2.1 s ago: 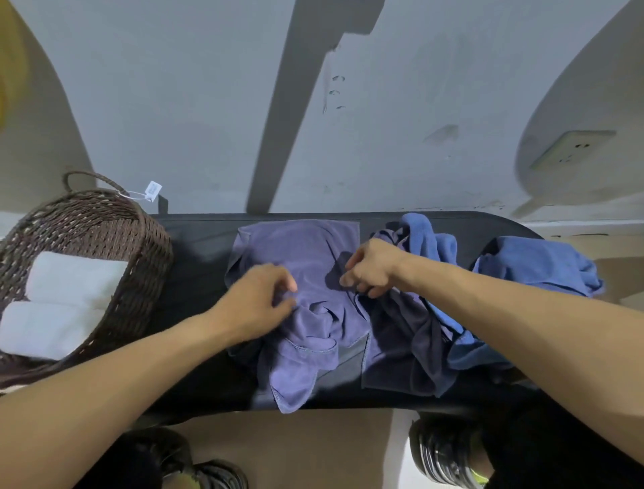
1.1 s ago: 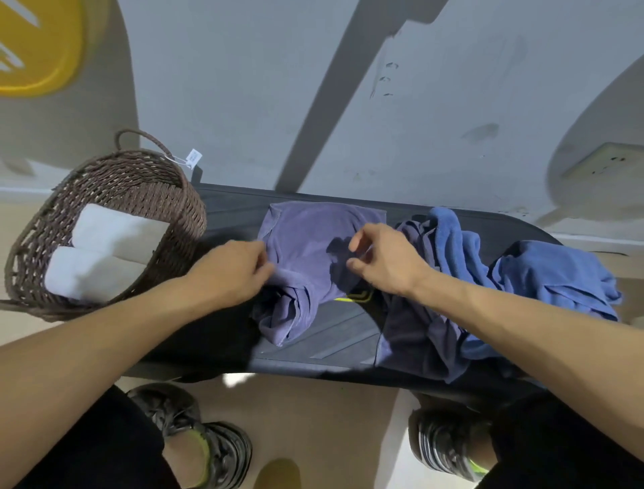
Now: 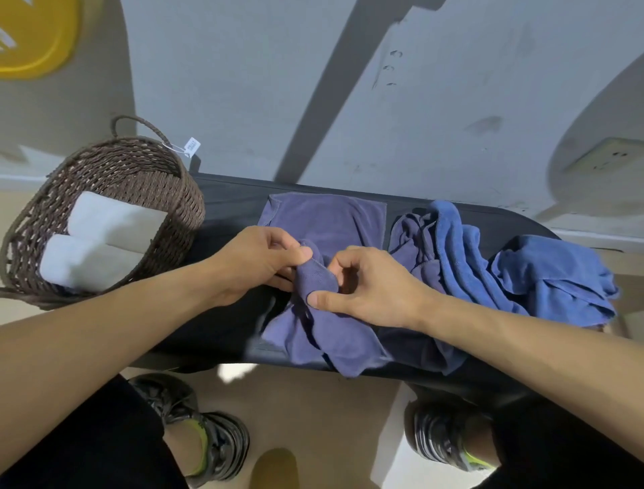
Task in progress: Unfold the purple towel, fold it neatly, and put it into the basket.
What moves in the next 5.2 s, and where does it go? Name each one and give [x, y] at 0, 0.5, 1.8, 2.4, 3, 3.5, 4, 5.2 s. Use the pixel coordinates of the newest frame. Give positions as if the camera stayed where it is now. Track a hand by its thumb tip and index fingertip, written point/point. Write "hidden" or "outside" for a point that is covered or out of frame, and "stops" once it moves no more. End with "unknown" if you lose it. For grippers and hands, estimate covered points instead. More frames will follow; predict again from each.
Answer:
purple towel: [322, 272] [319, 279] [321, 243] [317, 251] [317, 247] [314, 247] [320, 250] [333, 312]
left hand: [311, 252]/[304, 259] [261, 304]/[245, 309] [240, 165]/[242, 183] [264, 272]/[239, 277] [258, 264]/[247, 263] [266, 257]/[254, 257] [258, 253]/[238, 260] [272, 333]/[256, 336]
right hand: [308, 298]/[340, 291] [375, 374]/[381, 361] [391, 199]/[377, 232] [372, 257]/[375, 254] [319, 309]/[331, 281] [338, 290]/[343, 279] [400, 279]/[401, 281] [320, 235]/[323, 229]

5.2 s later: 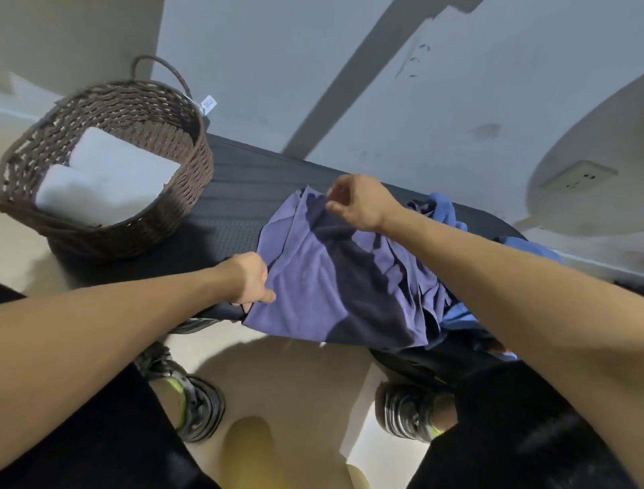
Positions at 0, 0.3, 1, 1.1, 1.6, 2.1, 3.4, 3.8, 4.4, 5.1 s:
purple towel: [332, 280] [324, 280] [310, 267] [307, 263] [310, 260] [307, 259] [298, 264] [286, 254] [283, 242] [299, 249]
left hand: [272, 293]/[256, 295] [265, 295]/[248, 294] [231, 294]/[219, 298] [231, 291]/[225, 292] [233, 290]/[224, 294] [226, 292]/[217, 297] [209, 306]/[201, 308] [200, 300]/[193, 296] [237, 292]/[234, 283] [283, 291]/[282, 272]
right hand: [331, 206]/[333, 202] [291, 219]/[288, 205] [273, 168]/[284, 165] [282, 150]/[291, 150] [303, 188]/[310, 185] [278, 171]/[281, 172] [264, 188]/[274, 182] [249, 165]/[257, 166] [341, 258]/[352, 250] [356, 338]/[376, 335]

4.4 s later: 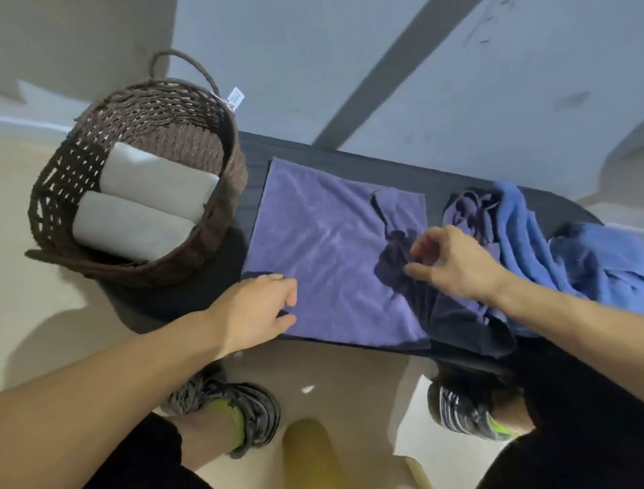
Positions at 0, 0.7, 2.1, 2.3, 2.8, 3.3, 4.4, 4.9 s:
purple towel: [337, 254] [354, 259] [341, 267] [342, 262] [342, 257] [343, 249] [357, 254] [356, 241]
left hand: [293, 313]/[289, 304] [339, 305]/[337, 285] [343, 191]/[343, 178] [310, 182]/[309, 172] [291, 162]/[288, 170] [309, 157]/[301, 141] [300, 331]/[303, 306] [291, 307]/[294, 281]
right hand: [404, 270]/[416, 261] [421, 353]/[446, 351] [421, 203]/[416, 206] [428, 189]/[424, 194] [425, 184]/[436, 193] [417, 198]/[432, 207] [405, 349]/[409, 321] [423, 293]/[429, 301]

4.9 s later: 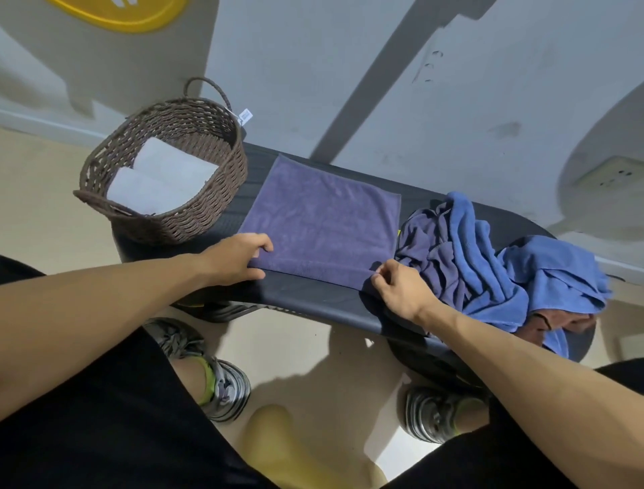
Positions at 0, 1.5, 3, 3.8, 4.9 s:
purple towel: [322, 224] [307, 259] [301, 262] [312, 264] [279, 256]
left hand: [264, 275]/[269, 254] [240, 226]/[236, 235] [242, 223]/[227, 224] [290, 252]/[289, 242] [296, 233]/[288, 230]
right hand: [376, 272]/[382, 281] [375, 266]/[389, 275] [370, 262]/[381, 290] [360, 286]/[385, 292] [287, 255]/[289, 237]

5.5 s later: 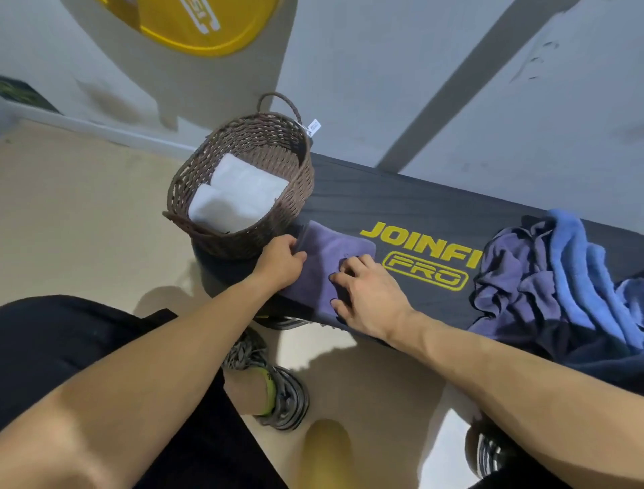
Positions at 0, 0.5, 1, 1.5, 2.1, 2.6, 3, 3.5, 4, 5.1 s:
purple towel: [322, 267] [324, 263] [351, 268] [401, 305] [404, 307] [409, 306] [407, 302] [407, 314] [404, 308] [414, 313]
left hand: [301, 251]/[302, 255] [307, 270]/[279, 266] [341, 257]/[337, 240] [386, 247]/[401, 242] [374, 269]/[355, 258] [380, 308]/[376, 289] [368, 333]/[383, 314] [386, 325]/[383, 303] [375, 286]/[364, 292] [408, 297]/[401, 301]
right hand: [333, 299]/[335, 279] [331, 298]/[330, 271] [363, 274]/[353, 219] [401, 269]/[424, 282] [441, 281]/[440, 288] [432, 293]/[437, 289] [412, 367]/[413, 318] [430, 322]/[440, 334] [434, 312]/[443, 309] [437, 305]/[456, 328]

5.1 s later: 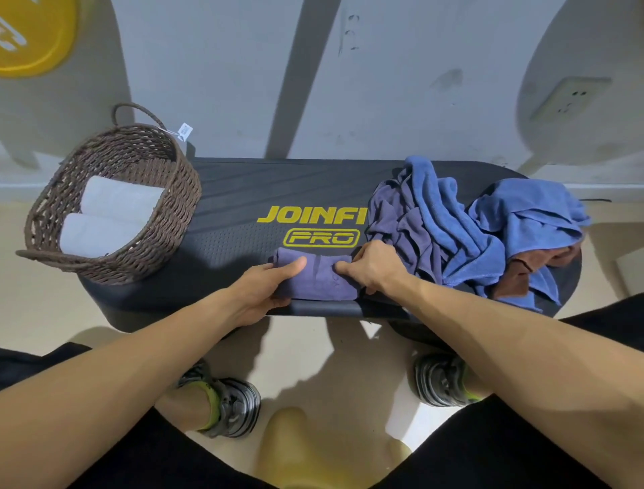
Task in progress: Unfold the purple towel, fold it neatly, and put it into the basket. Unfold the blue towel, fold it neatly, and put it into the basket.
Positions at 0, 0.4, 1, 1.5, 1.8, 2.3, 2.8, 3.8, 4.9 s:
purple towel: [317, 276] [310, 269] [221, 208] [118, 143] [119, 159] [117, 164] [140, 167] stops
blue towel: [455, 227] [455, 227] [455, 227] [455, 227] [455, 227] [455, 227] [455, 227] [449, 215] [386, 221]
left hand: [305, 263]/[306, 270] [303, 236]/[296, 241] [206, 138]/[216, 162] [112, 184]/[100, 169] [126, 214]/[117, 183] [127, 216]/[120, 181] [121, 197]/[117, 175] [458, 246]/[454, 226] [352, 187]/[353, 176]
right hand: [337, 263]/[357, 278] [342, 251]/[352, 266] [211, 184]/[245, 210] [139, 130]/[139, 136] [131, 151]/[134, 154] [143, 179]/[121, 150] [140, 151]/[122, 126] [468, 257]/[476, 238] [415, 219]/[410, 190]

